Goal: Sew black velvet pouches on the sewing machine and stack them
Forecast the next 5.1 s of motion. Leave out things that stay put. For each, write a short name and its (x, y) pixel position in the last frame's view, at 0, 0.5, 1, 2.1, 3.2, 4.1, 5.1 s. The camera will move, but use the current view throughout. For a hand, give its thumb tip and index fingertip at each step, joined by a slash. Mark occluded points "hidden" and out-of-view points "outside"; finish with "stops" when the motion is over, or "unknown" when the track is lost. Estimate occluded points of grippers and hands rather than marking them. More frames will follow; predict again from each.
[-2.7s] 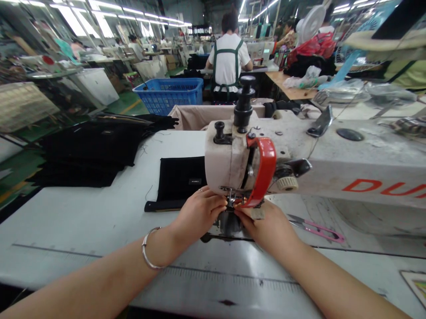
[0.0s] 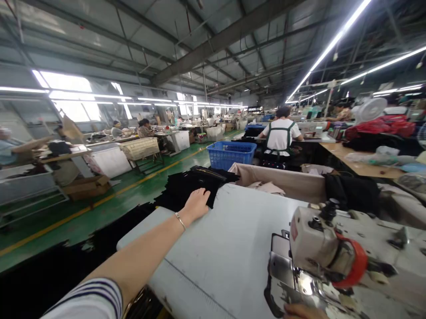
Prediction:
black velvet zipper pouch: (192, 186) (206, 190) (238, 307) hidden hidden hidden hidden
left hand: (212, 200)/(211, 192) (208, 184)/(204, 182) (242, 288)/(244, 265) outside outside outside outside

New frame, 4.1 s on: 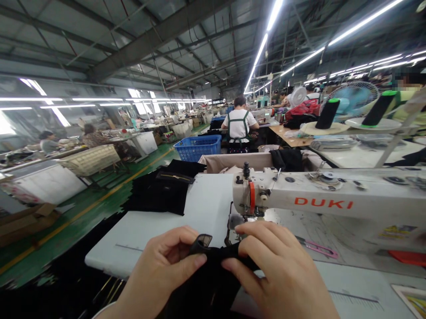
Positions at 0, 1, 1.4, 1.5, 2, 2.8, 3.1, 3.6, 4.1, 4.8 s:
black velvet zipper pouch: (208, 285) (208, 286) (208, 286) (208, 286) (206, 286) (207, 282) (202, 286) (198, 252) (210, 246) (215, 241)
left hand: (206, 257)/(204, 254) (208, 257)/(206, 252) (208, 260)/(211, 252) (210, 259)/(213, 254) (209, 252)/(211, 258) (201, 248)/(201, 249) (198, 244)/(200, 247) (231, 223)/(227, 222) (241, 233)/(248, 227) (238, 232)/(247, 228)
right hand: (232, 258)/(243, 262) (231, 260)/(228, 259) (228, 264)/(230, 271) (229, 264)/(231, 271) (224, 266)/(225, 269) (242, 259)/(245, 265) (237, 267)/(229, 271) (230, 256)/(227, 257) (254, 251)/(248, 253) (250, 251)/(243, 254)

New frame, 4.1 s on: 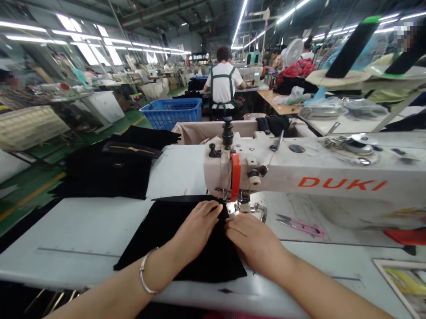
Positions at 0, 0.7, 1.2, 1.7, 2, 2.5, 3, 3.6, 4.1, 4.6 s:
black velvet zipper pouch: (178, 237) (185, 231) (186, 233) (183, 229) (185, 231) (186, 229) (186, 228) (187, 227) (186, 231) (187, 232)
left hand: (218, 217)/(227, 209) (215, 216)/(226, 210) (215, 218)/(227, 211) (192, 263)/(221, 241) (197, 239)/(209, 225) (198, 239)/(209, 225) (197, 244)/(210, 229) (197, 260)/(226, 246) (211, 271)/(232, 256) (214, 288)/(232, 284)
right hand: (233, 237)/(226, 239) (228, 239)/(219, 241) (229, 238)/(220, 243) (252, 222)/(247, 217) (239, 265)/(240, 256) (236, 276)/(228, 269) (236, 282)/(227, 282) (236, 281)/(226, 283) (235, 288)/(229, 295) (242, 295)/(235, 301)

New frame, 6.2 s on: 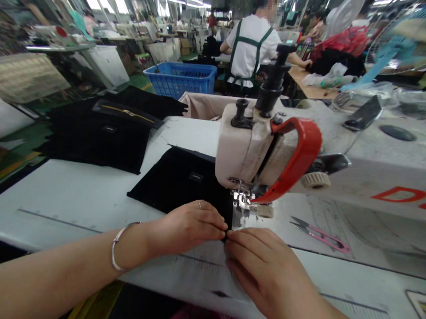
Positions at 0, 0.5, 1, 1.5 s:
black velvet zipper pouch: (186, 189) (188, 170) (187, 160) (184, 158)
left hand: (219, 237)/(226, 239) (222, 205)/(229, 207) (225, 191)/(228, 191) (211, 187)/(229, 189)
right hand: (234, 259)/(225, 250) (238, 226)/(232, 211) (236, 219)/(234, 205) (255, 207)/(251, 206)

